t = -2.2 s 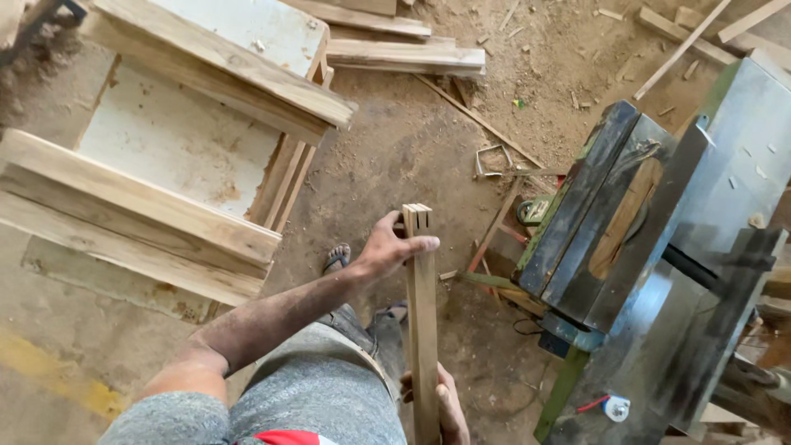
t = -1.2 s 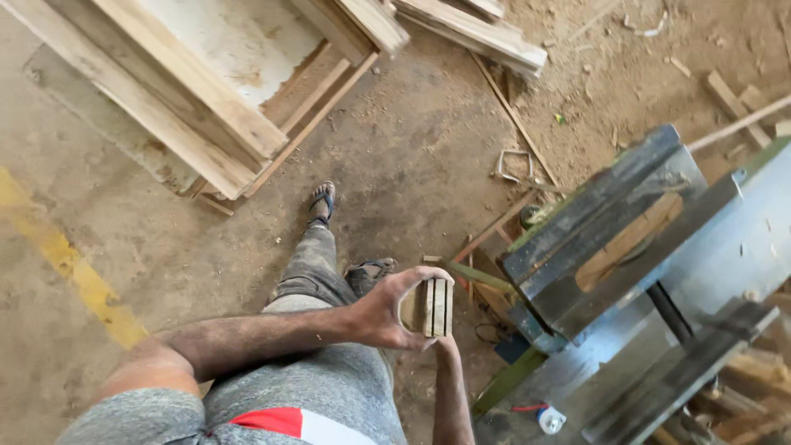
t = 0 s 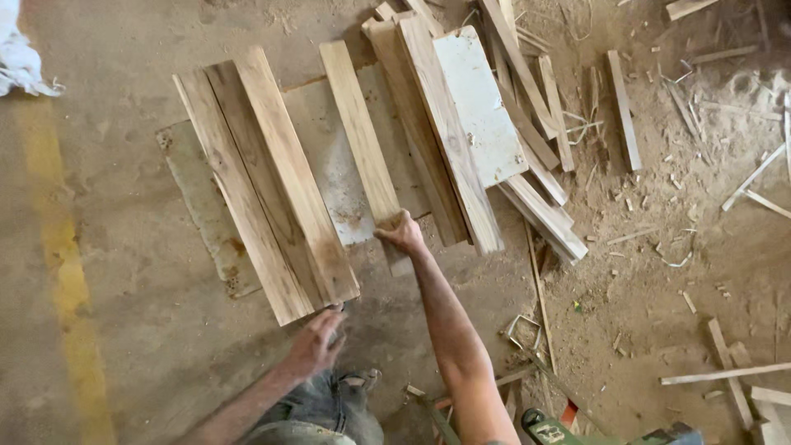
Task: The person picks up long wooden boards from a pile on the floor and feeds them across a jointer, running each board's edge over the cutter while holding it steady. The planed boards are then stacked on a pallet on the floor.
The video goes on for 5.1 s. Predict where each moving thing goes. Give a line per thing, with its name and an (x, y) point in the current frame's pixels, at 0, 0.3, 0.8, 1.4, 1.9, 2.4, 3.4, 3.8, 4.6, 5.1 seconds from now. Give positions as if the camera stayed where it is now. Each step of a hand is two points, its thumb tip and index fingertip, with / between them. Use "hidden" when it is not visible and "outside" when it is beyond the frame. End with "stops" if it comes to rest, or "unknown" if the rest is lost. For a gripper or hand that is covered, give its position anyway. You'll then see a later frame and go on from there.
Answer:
dark-grained wooden board: (451, 133) (451, 133) (407, 198) (498, 231) outside (576, 312) outside outside outside (654, 391)
left hand: (351, 335)/(351, 312) (325, 324)/(324, 304) (410, 262)/(407, 262) outside/(588, 430) outside outside outside outside outside outside
right hand: (366, 227)/(392, 209) (463, 220)/(506, 204) (420, 322)/(418, 309) outside outside outside outside outside outside outside

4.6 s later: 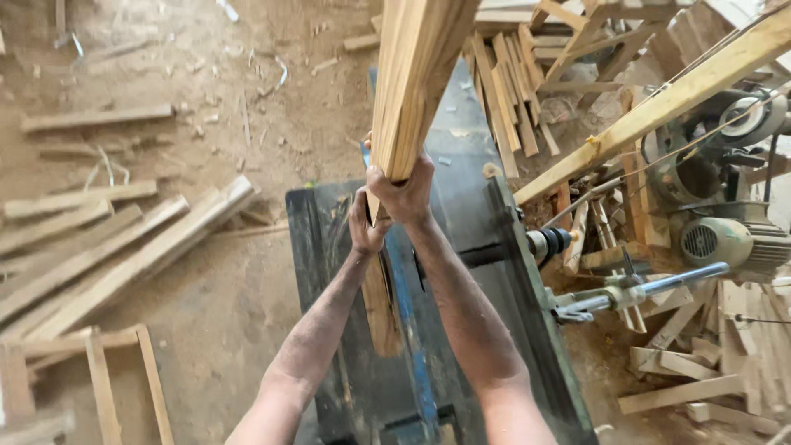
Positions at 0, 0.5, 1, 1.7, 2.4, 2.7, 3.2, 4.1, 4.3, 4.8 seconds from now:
dark-grained wooden board: (408, 111) (330, 187) (373, 215) (400, 211) (411, 183) (415, 172) (409, 126) (247, 276) (267, 349) (251, 395)
left hand: (394, 218)/(378, 186) (376, 325)/(376, 295) (390, 334)/(392, 288) (409, 320)/(397, 284) (400, 299)/(388, 258) (395, 296)/(381, 243) (392, 242)/(378, 204) (197, 314)/(223, 322) (209, 395)/(247, 388) outside
right hand: (378, 169)/(378, 142) (333, 233)/(331, 156) (374, 345)/(390, 281) (393, 326)/(405, 290) (390, 277)/(395, 242) (388, 259)/(397, 222) (379, 185)/(385, 159) (271, 368)/(275, 332) outside/(253, 405) outside

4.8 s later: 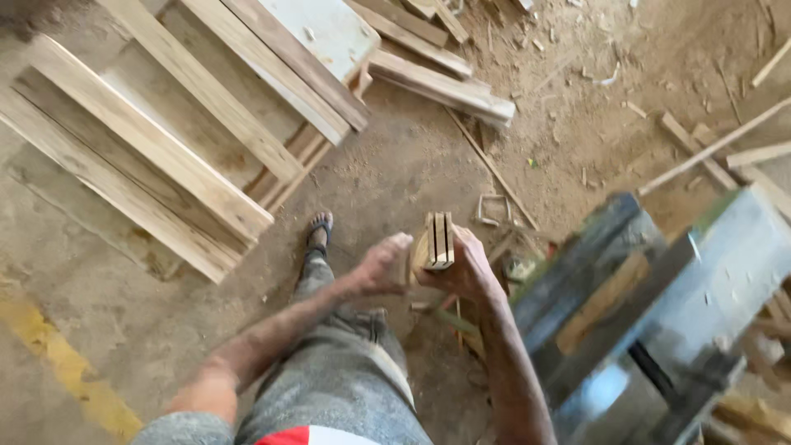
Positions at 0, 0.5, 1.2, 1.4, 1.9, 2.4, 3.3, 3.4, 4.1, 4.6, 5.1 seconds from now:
dark-grained wooden board: (433, 247) (371, 198) (233, 113) (232, 128) stops
light wooden board: (269, 70) (269, 70) (269, 70) (269, 70) (269, 70) (338, 176) (664, 270) (658, 245) (675, 330) (686, 317) (725, 330)
left hand: (414, 286)/(412, 233) (346, 197)/(352, 185) (206, 133)/(214, 138) (229, 177)/(238, 181) (272, 188)/(270, 190) (336, 145)/(352, 156) (621, 367)/(638, 331) (612, 360)/(632, 326) (618, 355)/(631, 339) (624, 345)/(635, 322) (653, 338)/(660, 311)
right hand: (419, 271)/(428, 234) (361, 207)/(363, 189) (258, 170)/(280, 158) (297, 153)/(317, 136) (313, 133)/(308, 97) (397, 267)/(403, 231) (682, 337)/outside (678, 333)/outside (704, 378)/(734, 370) (713, 367)/(750, 358) (725, 351)/(755, 344)

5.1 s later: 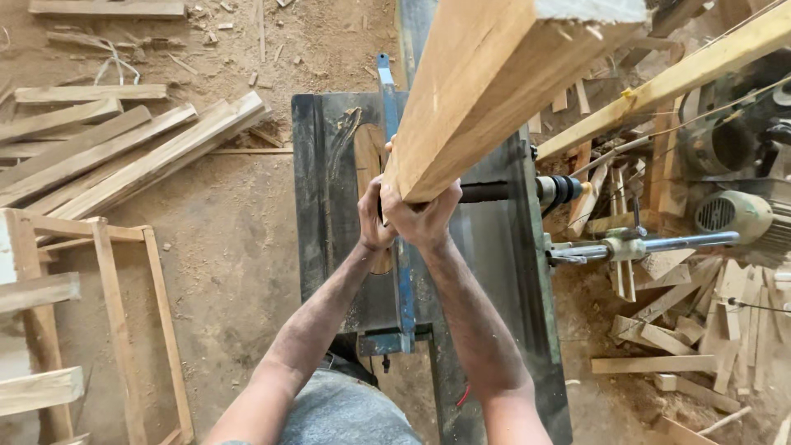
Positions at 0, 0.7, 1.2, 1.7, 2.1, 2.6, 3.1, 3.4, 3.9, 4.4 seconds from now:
light wooden board: (457, 124) (457, 81) (438, 3) (265, 115) (402, 148) (425, 150) (458, 125) (460, 106) (448, 53) (333, 64)
left hand: (403, 202)/(393, 171) (407, 188)/(394, 148) (408, 119)/(389, 84) (382, 256)/(376, 220) (402, 245)/(397, 200) (413, 231)/(411, 210) (398, 204)/(391, 174) (401, 206)/(392, 166) (401, 159)/(391, 124) (305, 48)/(321, 61)
right hand: (393, 183)/(402, 150) (396, 141)/(404, 105) (385, 42)/(391, 4) (329, 197)/(329, 119) (373, 240)/(396, 176) (387, 219)/(398, 190) (390, 183)/(424, 154) (393, 168)/(404, 135) (393, 91)/(404, 56) (308, 55)/outside

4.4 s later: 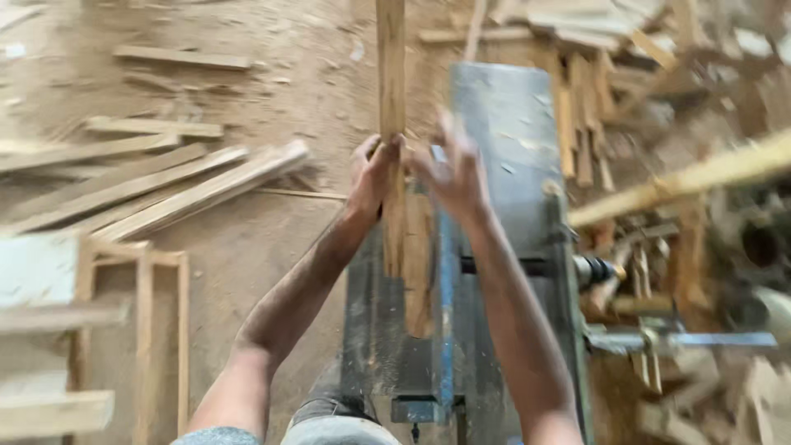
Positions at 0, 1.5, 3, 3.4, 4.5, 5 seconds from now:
light wooden board: (392, 136) (72, 433) (72, 433) (72, 433) hidden hidden
brown wooden board: (64, 318) (64, 318) (339, 250) (341, 230) (395, 193) (472, 233)
left hand: (394, 142)/(401, 149) outside (240, 337)/(221, 321) (242, 286)/(270, 274) (445, 328)/(444, 290) (461, 315)/(455, 282)
right hand: (402, 153)/(431, 110) (33, 390)/(19, 351) outside (296, 387)/(354, 291) (428, 332)/(463, 268) (462, 325)/(476, 285)

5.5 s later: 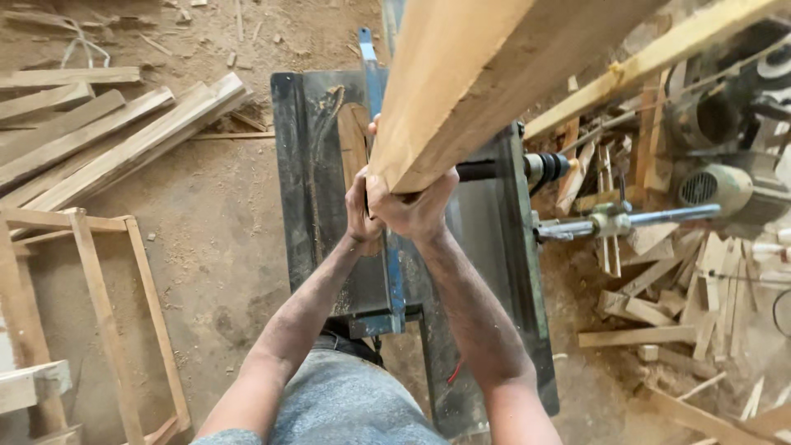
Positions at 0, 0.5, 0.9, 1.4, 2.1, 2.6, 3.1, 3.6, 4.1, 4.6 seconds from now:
brown wooden board: (457, 105) (451, 75) (441, 44) outside (268, 118) (450, 128) (446, 80) (454, 67) outside outside
left hand: (390, 200)/(374, 163) (391, 194)/(375, 143) (389, 171)/(375, 124) (387, 94)/(370, 55) (365, 220)/(375, 193) (383, 213)/(376, 184) (391, 203)/(373, 154) (386, 186)/(373, 140) (386, 116)/(370, 83) (265, 30)/(281, 40)
right hand: (379, 174)/(389, 129) (378, 143)/(395, 89) (378, 104)/(386, 58) outside (302, 244)/(345, 132) (373, 199)/(384, 158) (371, 145)/(397, 90) (372, 128)/(398, 73) (369, 16)/outside (330, 88)/(326, 74)

